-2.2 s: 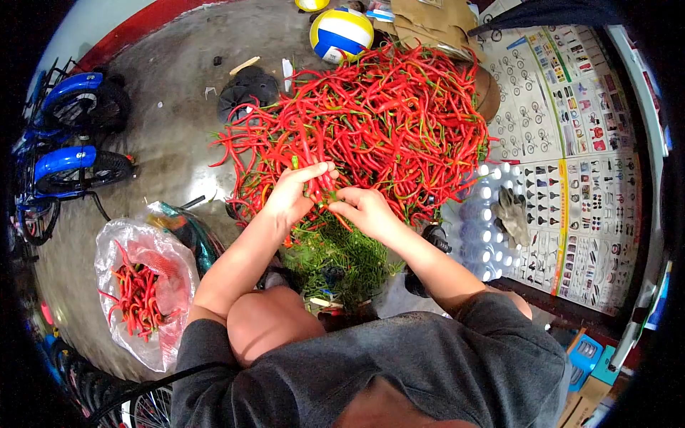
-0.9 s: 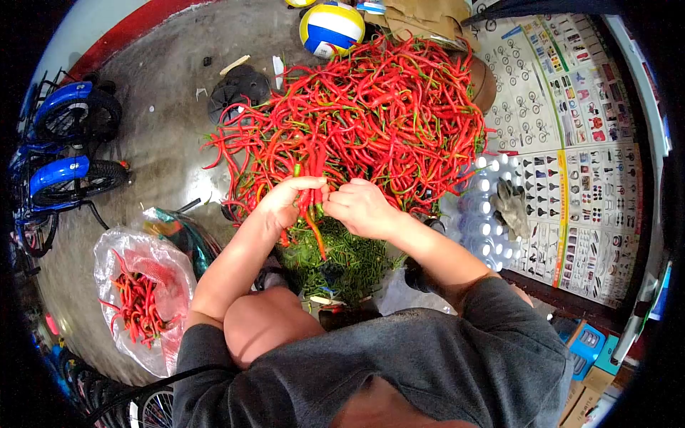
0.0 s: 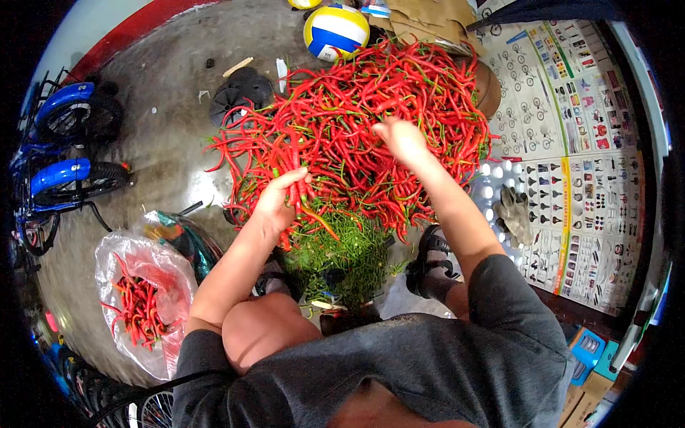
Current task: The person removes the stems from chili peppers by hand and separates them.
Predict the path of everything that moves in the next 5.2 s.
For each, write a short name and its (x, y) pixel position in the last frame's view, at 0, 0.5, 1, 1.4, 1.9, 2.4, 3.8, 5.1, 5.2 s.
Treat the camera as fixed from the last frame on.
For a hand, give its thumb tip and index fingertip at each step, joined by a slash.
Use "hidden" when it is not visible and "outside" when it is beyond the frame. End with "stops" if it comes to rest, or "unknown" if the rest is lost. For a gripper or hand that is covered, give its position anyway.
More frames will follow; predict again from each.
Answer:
bunch of red chili peppers: (293, 171) (290, 171) (292, 156) (283, 153) (289, 163) (296, 162) (289, 172) (318, 180) (307, 177)
left hand: (304, 170)/(307, 172) (300, 168)/(305, 167) (314, 163)/(315, 151) (298, 160)/(300, 149) (303, 162)/(305, 149) (304, 158)/(313, 151) (311, 184)/(306, 175) (326, 188)/(332, 188) (317, 180)/(323, 179)
right hand: (378, 137)/(381, 136) (386, 110)/(384, 109) (328, 151)/(327, 162) (334, 191)/(333, 195) (400, 108)/(408, 106) (341, 192)/(348, 187) (384, 160)/(387, 160) (343, 271)/(339, 258) (359, 225)/(352, 210)

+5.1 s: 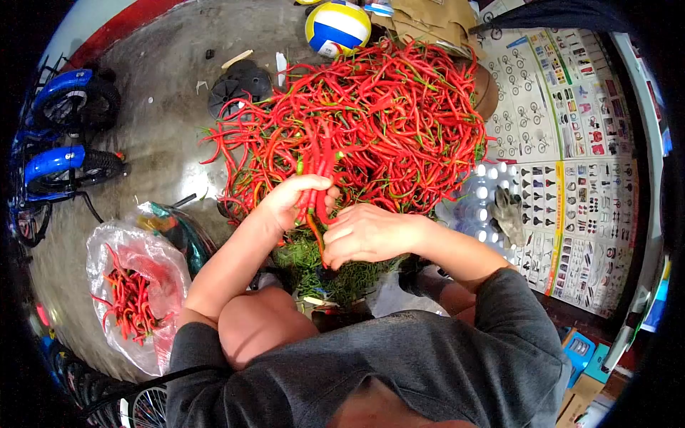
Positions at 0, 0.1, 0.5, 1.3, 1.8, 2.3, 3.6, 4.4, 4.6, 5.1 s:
bunch of red chili peppers: (317, 173) (306, 171) (301, 168) (306, 167) (291, 163) (300, 175) (300, 168) (291, 167) (300, 173) (290, 171)
left hand: (325, 182)/(330, 182) (316, 174)/(321, 173) (310, 170)/(319, 161) (309, 172)/(320, 169) (300, 166)/(312, 153) (304, 187)/(318, 175) (303, 176)/(320, 159) (292, 176)/(310, 156) (306, 180)/(324, 162) (293, 176)/(316, 154)
right hand: (341, 266)/(337, 252) (358, 219)/(350, 205) (415, 129)/(424, 137) (349, 187)/(351, 180) (376, 134)/(381, 137) (336, 221)/(335, 216) (337, 210)/(343, 205) (401, 139)/(410, 139) (352, 179)/(363, 175) (337, 198)/(346, 192)

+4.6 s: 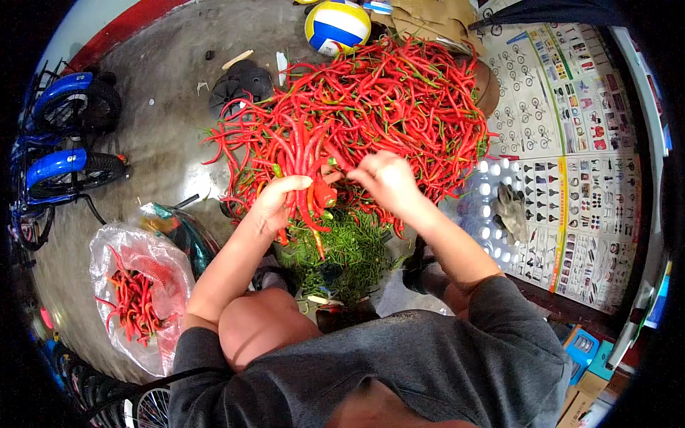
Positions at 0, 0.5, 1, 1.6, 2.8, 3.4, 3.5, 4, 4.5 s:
bunch of red chili peppers: (302, 171) (292, 170) (290, 163) (295, 167) (230, 211) (101, 302) (89, 308) (93, 345) (129, 298)
translucent plastic bag with red print: (140, 296) (140, 296) (140, 296) (140, 296) (140, 296) (140, 296) (140, 296) (142, 310) (105, 365)
left hand: (308, 178)/(326, 160) (295, 174)/(318, 153) (290, 169)/(309, 154) (296, 173)/(314, 156) (223, 259)/(229, 216) (116, 323)/(104, 302) (110, 328)/(99, 312) (113, 352)/(100, 345) (155, 291)/(149, 279)
right hand: (354, 176)/(366, 172) (340, 196)/(349, 190) (377, 125)/(383, 119) (387, 135)/(388, 128) (325, 218)/(326, 216) (352, 209)/(353, 209) (351, 203)/(347, 192) (147, 298)/(137, 254) unknown

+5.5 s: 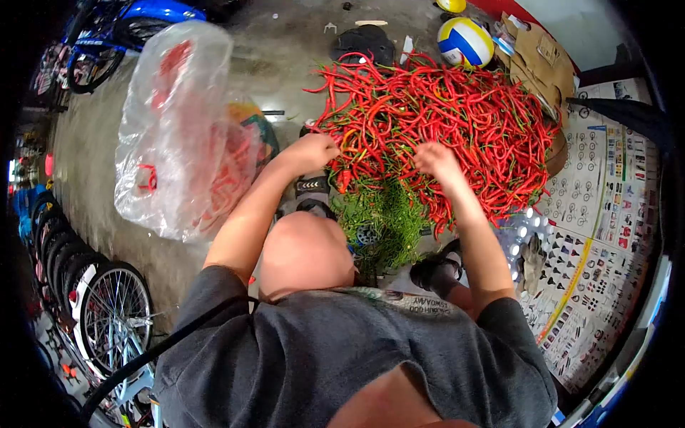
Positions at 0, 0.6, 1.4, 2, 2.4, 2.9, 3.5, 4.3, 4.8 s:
small bunch of red chili peppers: hidden (368, 150) (368, 153) (357, 154) (340, 149) (350, 138) (336, 145) (359, 141) (362, 152)
left hand: (338, 155)/(333, 153) (374, 145)/(370, 150) (366, 142)/(369, 138) (361, 147)/(364, 144) (357, 145)/(355, 147) (363, 133)/(353, 139) (345, 130)/(346, 139) (371, 142)/(372, 143) (373, 162)/(373, 165)
right hand: (417, 151)/(414, 148) (374, 154)/(379, 150) (378, 170)/(380, 180) (369, 180)/(367, 175) (376, 166)/(383, 168) (370, 174)/(372, 182) (404, 127)/(410, 130) (388, 145)/(396, 139) (387, 169)/(388, 165)

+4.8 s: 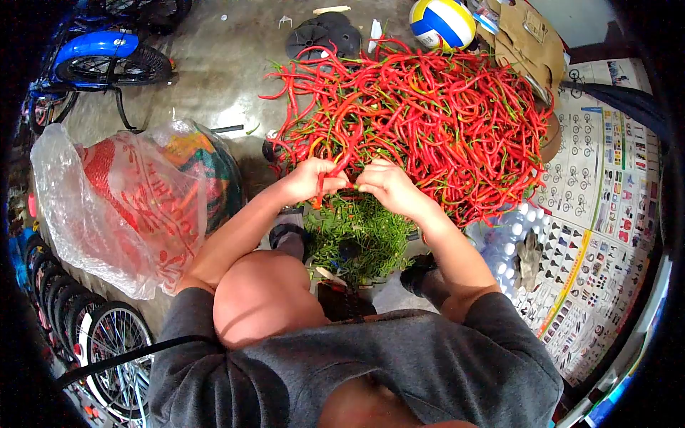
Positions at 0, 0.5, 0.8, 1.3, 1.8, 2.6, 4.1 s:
small bunch of red chili peppers: (330, 171) (313, 154) (297, 145) (328, 167) (331, 180) (320, 164) (356, 191)
left hand: (344, 183)/(344, 186) (328, 157)/(331, 158) (315, 144)/(317, 144) (338, 157)/(346, 156) (347, 175)/(346, 180) (341, 161)/(335, 156) (342, 190)/(353, 180)
right hand: (361, 191)/(362, 185) (363, 142)/(361, 133) (369, 130)/(367, 124) (364, 179)/(360, 160) (359, 183)/(362, 172) (389, 128)/(385, 119) (366, 166)/(367, 183)

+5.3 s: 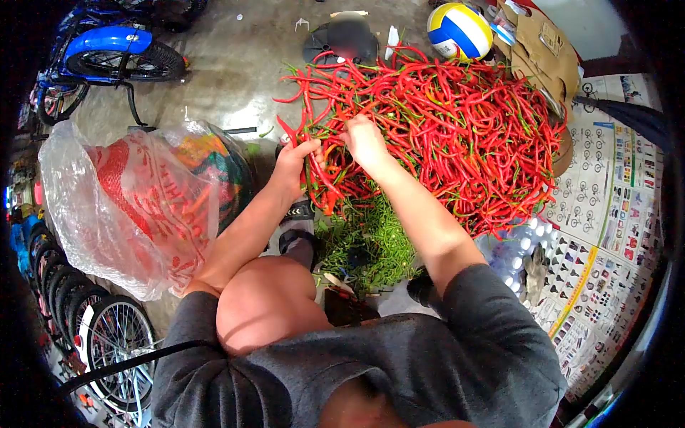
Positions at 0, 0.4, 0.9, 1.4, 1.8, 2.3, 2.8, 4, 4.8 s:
small bunch of red chili peppers: (309, 163) (324, 172) (312, 168) (319, 171) (327, 175) (332, 170) (305, 162) (303, 158) (311, 171)
left hand: (315, 140)/(318, 143) (336, 148)/(338, 147) (319, 146)/(322, 149) (330, 147)/(331, 143) (341, 152)/(339, 149) (344, 151)/(345, 146) (311, 141)/(316, 136) (307, 138)/(311, 141) (318, 154)/(325, 157)
right hand: (347, 135)/(350, 131) (348, 187)/(351, 180) (342, 169)/(339, 161) (357, 168)/(360, 165) (363, 149)/(373, 140) (349, 185)/(358, 187) (350, 158)/(350, 152) (337, 195)/(329, 188) (360, 135)/(364, 131)

